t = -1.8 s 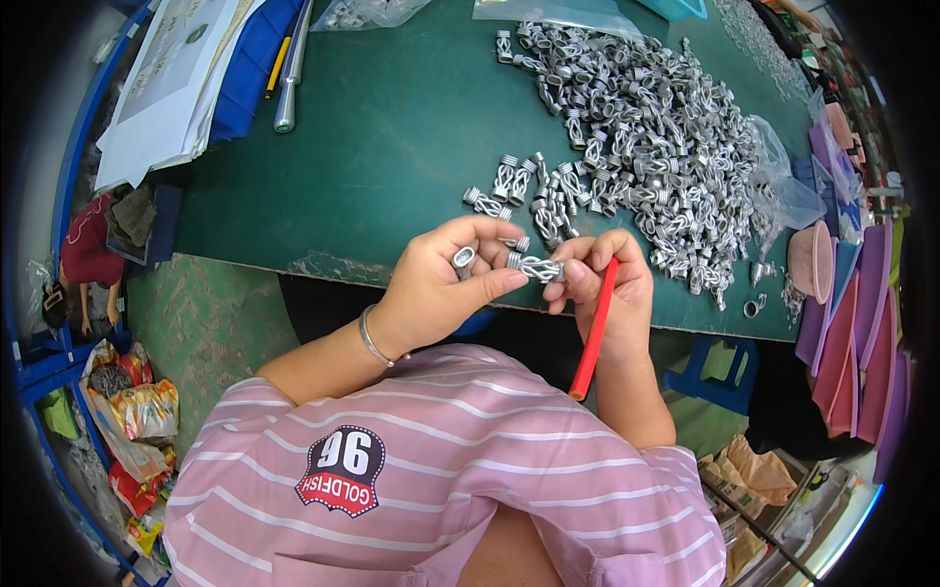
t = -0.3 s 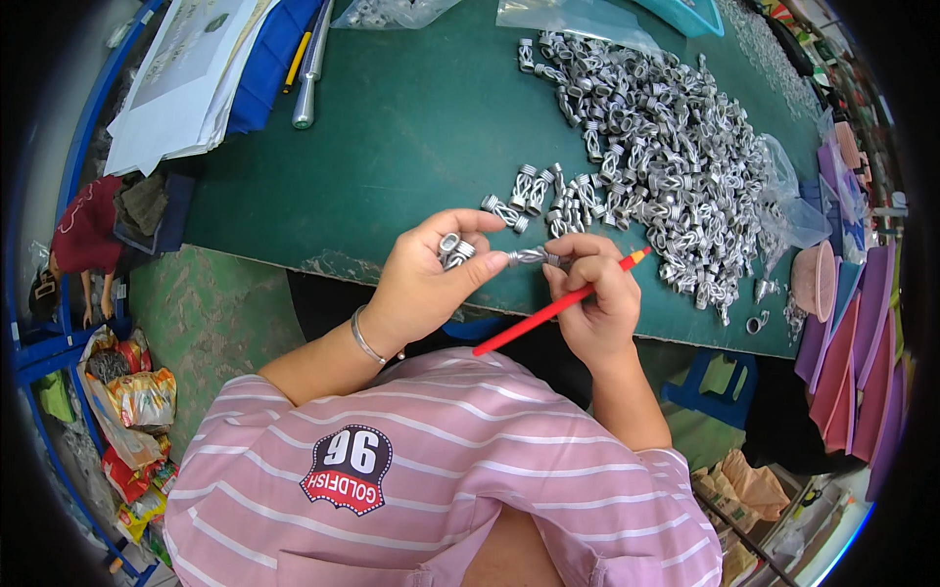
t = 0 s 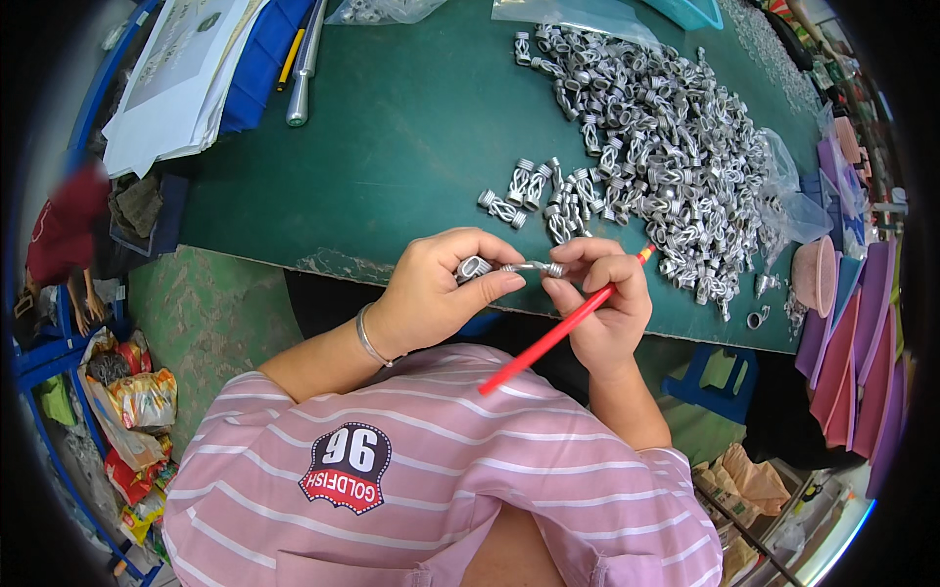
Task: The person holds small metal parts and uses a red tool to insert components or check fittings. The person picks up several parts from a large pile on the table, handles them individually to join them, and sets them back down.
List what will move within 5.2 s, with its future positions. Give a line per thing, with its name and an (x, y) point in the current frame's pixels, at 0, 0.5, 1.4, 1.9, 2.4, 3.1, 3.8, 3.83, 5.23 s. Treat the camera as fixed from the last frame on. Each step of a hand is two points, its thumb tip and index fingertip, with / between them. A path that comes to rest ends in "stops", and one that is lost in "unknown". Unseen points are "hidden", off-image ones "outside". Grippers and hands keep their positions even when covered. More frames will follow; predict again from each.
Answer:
red pencil tool: (567, 321) (566, 322) (567, 282) (591, 341) (573, 341) (577, 284) (577, 333) (572, 336) (591, 328)
twisted metal part: (558, 225) (558, 225) (556, 228) (544, 290) (542, 286) (460, 265) (482, 267) (483, 272) (493, 265)
twisted metal part: hidden hidden hidden hidden hidden (544, 240) (537, 273) (538, 280) hidden
twisted metal part: hidden hidden hidden hidden hidden (564, 216) (564, 216) (564, 216) (543, 264)
left hand: (513, 285)/(511, 260) (522, 295)/(521, 267) (456, 266)/(468, 266) (505, 325)/(515, 295) (513, 283)/(525, 268) (469, 223)/(494, 220) (528, 286)/(527, 253) (530, 289)/(529, 258) (533, 282)/(535, 241)
right hand: (551, 278)/(586, 285) (549, 298)/(596, 293) (565, 251)/(590, 258) (566, 296)/(599, 295) (553, 305)/(598, 312) (566, 261)/(596, 260) (563, 280)/(588, 284) (558, 286)/(584, 289) (570, 270)/(597, 275)

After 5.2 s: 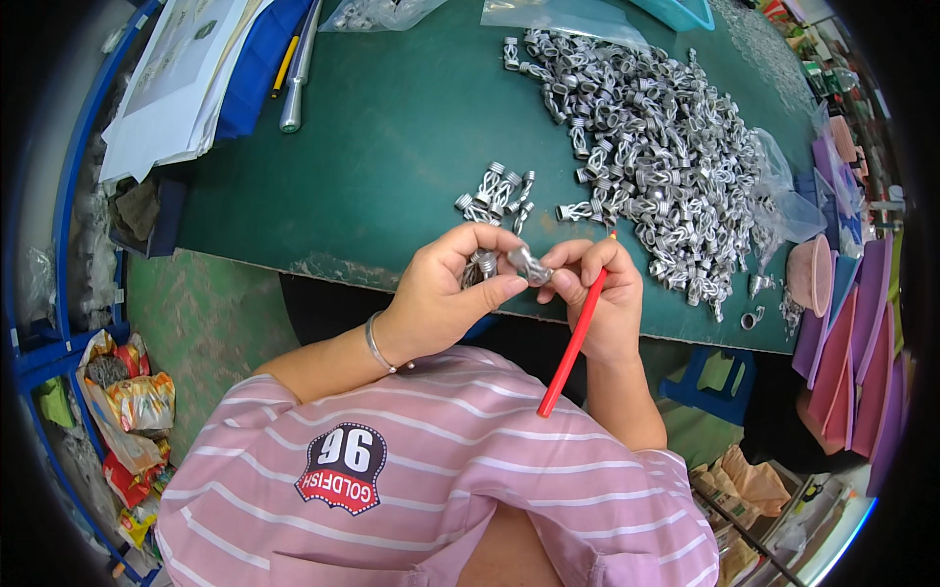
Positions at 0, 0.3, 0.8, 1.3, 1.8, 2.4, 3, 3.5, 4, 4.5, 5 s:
red pencil tool: (579, 329) (564, 321) (558, 380) (564, 262) (628, 312) (567, 333) (577, 320) (808, 211) (528, 270) (557, 315) (549, 321)
twisted metal part: (479, 267) (477, 276) (468, 318) hidden hidden hidden hidden hidden hidden hidden hidden
twisted metal part: (529, 266) (535, 272) (505, 304) hidden hidden hidden hidden hidden hidden hidden hidden
twisted metal part: (577, 211) (577, 211) (577, 211) (566, 218) (544, 261) (536, 271) (554, 271) hidden hidden hidden hidden
twisted metal part: (521, 217) (521, 217) (521, 217) (521, 217) (521, 217) (521, 217) (521, 217) (521, 217) (521, 217) (519, 254) (523, 278)
left hand: (519, 284)/(521, 243) (519, 290)/(520, 263) (488, 279)/(523, 281) (435, 259)/(453, 261) (491, 331)/(501, 299) (507, 292)/(513, 260) (506, 275)/(517, 266) (483, 273)/(491, 266) (441, 238)/(443, 219) (506, 276)/(507, 235) (515, 295)/(522, 263)
right hand: (556, 272)/(584, 276) (549, 283)/(588, 286) (533, 319)/(575, 324) (569, 226)/(583, 225) (578, 251)/(596, 252) (548, 288)/(594, 289) (566, 273)/(603, 291) (827, 209)/(832, 223) (511, 255)/(542, 247) (547, 266)/(573, 266) (537, 285)/(570, 284)

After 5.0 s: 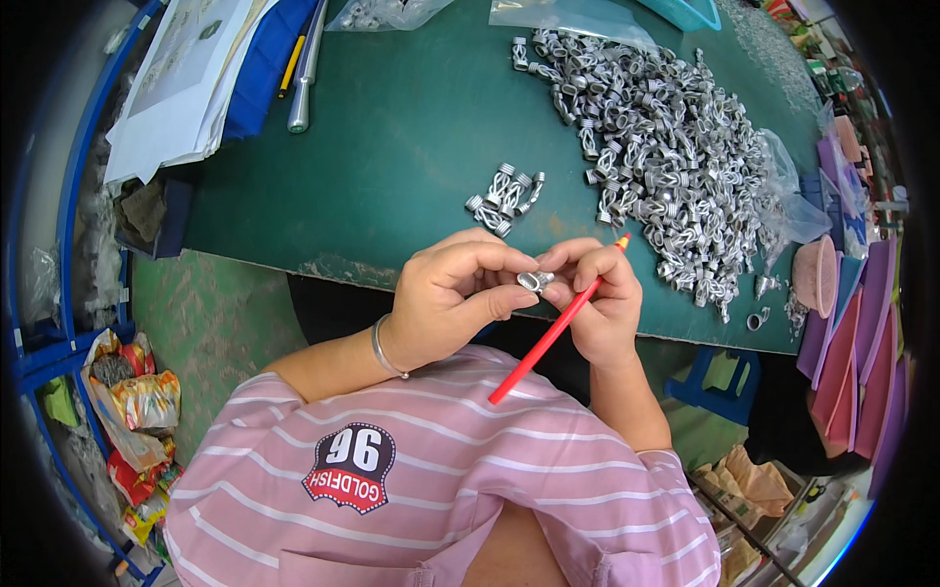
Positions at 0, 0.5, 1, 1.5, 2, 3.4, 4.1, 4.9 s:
red pencil tool: (560, 323) (557, 333) (541, 240) (571, 311) (565, 311) (557, 305) (516, 235) (551, 316)
twisted metal part: (535, 280) (532, 273) (436, 227) (470, 245) (473, 251) (460, 269) hidden hidden
twisted metal part: (533, 191) (533, 191) (544, 184) (523, 243) (535, 255) hidden hidden hidden
twisted metal part: (515, 194) (515, 194) (515, 194) (515, 194) (515, 194) (524, 258) (426, 249) hidden
twisted metal part: (499, 183) (499, 183) (499, 183) (499, 183) (499, 183) (499, 183) (499, 183) (518, 271)
left hand: (526, 297)/(533, 266) (504, 250)/(532, 248) (456, 204)/(467, 214) (507, 253)/(507, 228) (506, 265)/(511, 235) (510, 285)/(512, 251) (434, 197)/(445, 207) (513, 284)/(516, 260)
right hand: (548, 287)/(581, 286) (544, 289)/(584, 302) (543, 214)/(566, 207) (552, 254)/(579, 247) (548, 279)/(606, 271) (543, 267)/(577, 269) (516, 209)/(530, 200) (527, 272)/(561, 273)

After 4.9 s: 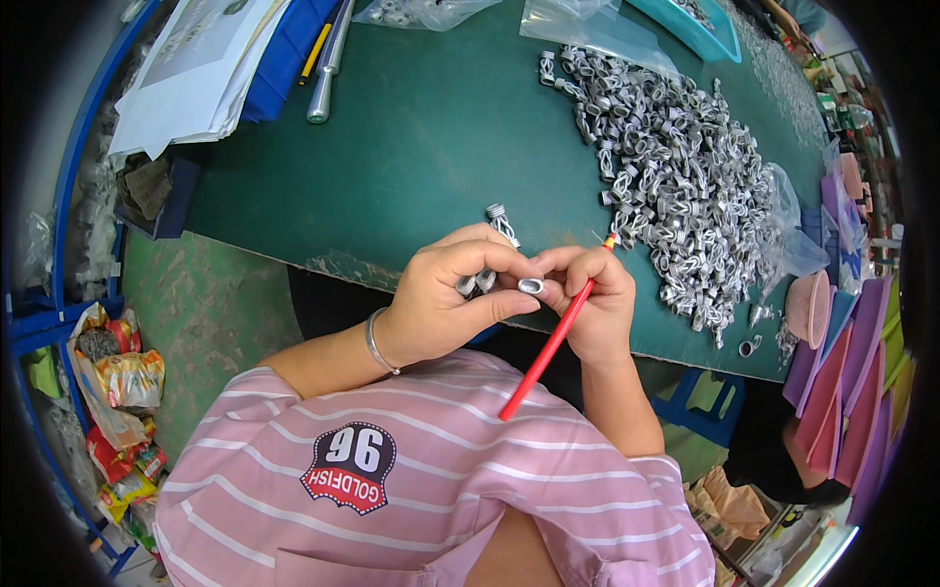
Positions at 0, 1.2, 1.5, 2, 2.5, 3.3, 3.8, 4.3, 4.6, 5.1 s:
red pencil tool: (558, 332) (561, 322) (559, 326) (517, 280) (587, 322) (566, 323) (574, 325) (638, 324) (614, 322) (597, 317)
twisted metal part: (530, 285) (546, 264) (541, 268) (408, 338) hidden hidden hidden hidden hidden hidden
twisted metal part: (502, 225) (502, 225) (502, 225) (499, 227) (544, 259) (546, 277) (545, 276) (520, 268) (521, 267) (529, 270)
left hand: (526, 298)/(532, 275) (510, 274)/(516, 263) (510, 266)/(518, 261) (427, 346)/(439, 341) (493, 281)/(501, 277) (513, 289)/(519, 271) (501, 290)/(511, 267) (501, 286)/(502, 275) (499, 288)/(499, 277) (503, 280)/(505, 275)
right hand: (538, 286)/(572, 290) (562, 280)/(611, 280) (553, 286)/(605, 287) (510, 254)/(533, 252) (573, 255)/(598, 262) (552, 288)/(590, 284) (559, 291)/(602, 286) (585, 278)/(586, 284) (553, 276)/(567, 287) (548, 270)/(552, 262)

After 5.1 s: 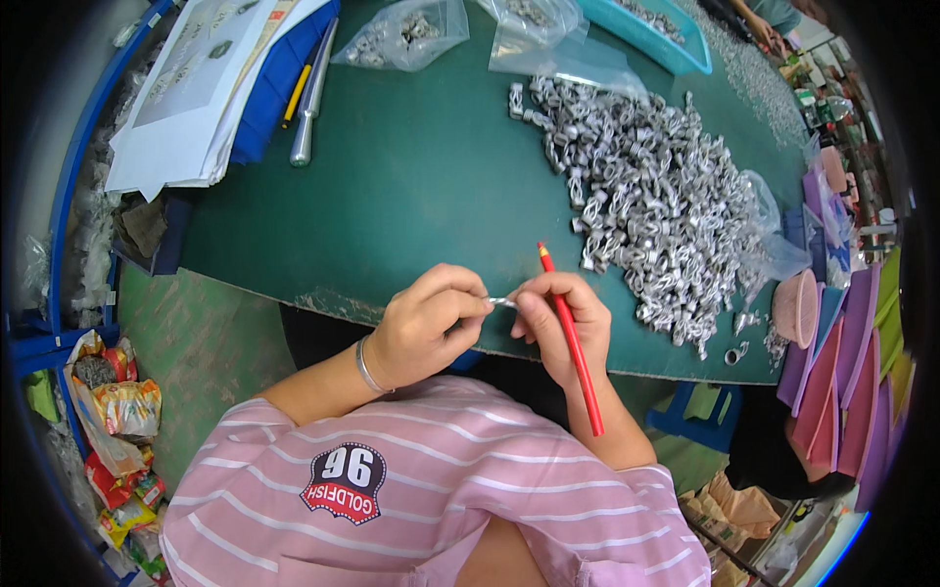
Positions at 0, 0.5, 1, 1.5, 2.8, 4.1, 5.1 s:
red pencil tool: (571, 340) (642, 73) (586, 113) (568, 155) outside (738, 158) (682, 155)
empty clear plastic bag: (566, 63) (566, 63) (566, 63) (527, 67) outside outside outside
left hand: (480, 311)/(480, 306) (472, 299)/(472, 298) (472, 301)/(471, 298) (471, 303)/(472, 299) (482, 310)/(480, 306) (490, 320)/(499, 272) (568, 132)/(577, 124)
right hand: (523, 299)/(526, 291) (586, 22)/(593, 22) (565, 93)/(588, 89) (542, 150)/(568, 116) outside (711, 140)/(707, 150) (680, 130)/(685, 133)

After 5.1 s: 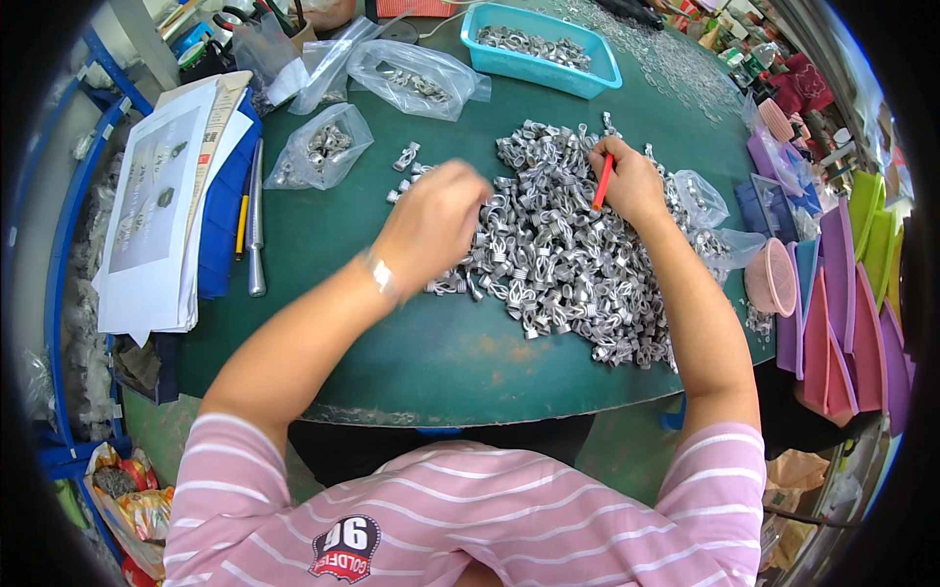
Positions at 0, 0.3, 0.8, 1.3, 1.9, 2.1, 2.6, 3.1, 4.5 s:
small metal cap: hidden hidden (475, 200) (485, 224) (320, 138) hidden hidden hidden hidden
small metal cap: (493, 204) (493, 204) hidden hidden hidden hidden (490, 200) (480, 203) (462, 240)
left hand: (474, 209)/(481, 199) (485, 185)/(478, 179) (462, 190)/(486, 181) (471, 226)/(471, 211) (318, 136)/(326, 125) (448, 180)/(447, 171) (486, 194)/(480, 191) (477, 206)/(482, 190) (450, 246)/(474, 196)

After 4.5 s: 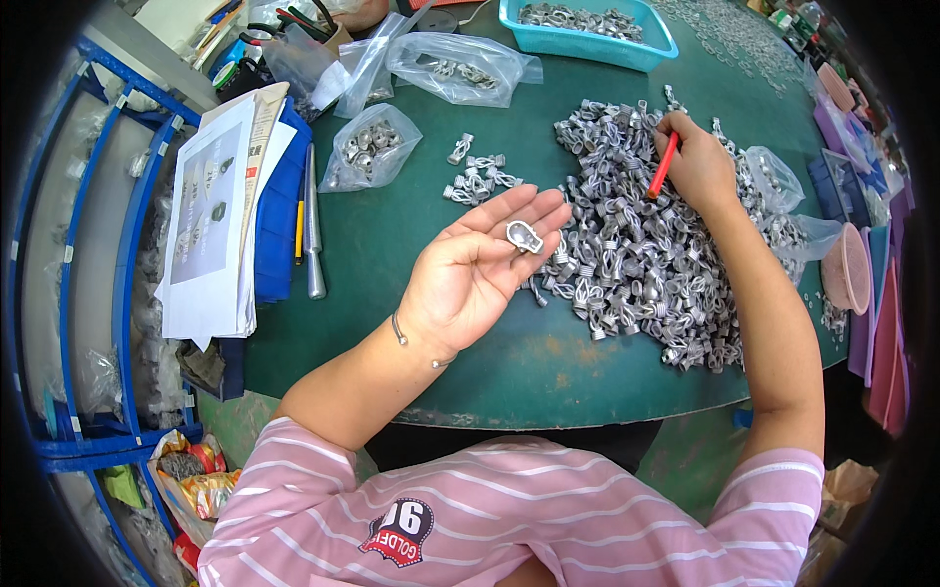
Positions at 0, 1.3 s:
left hand: (509, 243)/(534, 188) (535, 205)/(549, 184)

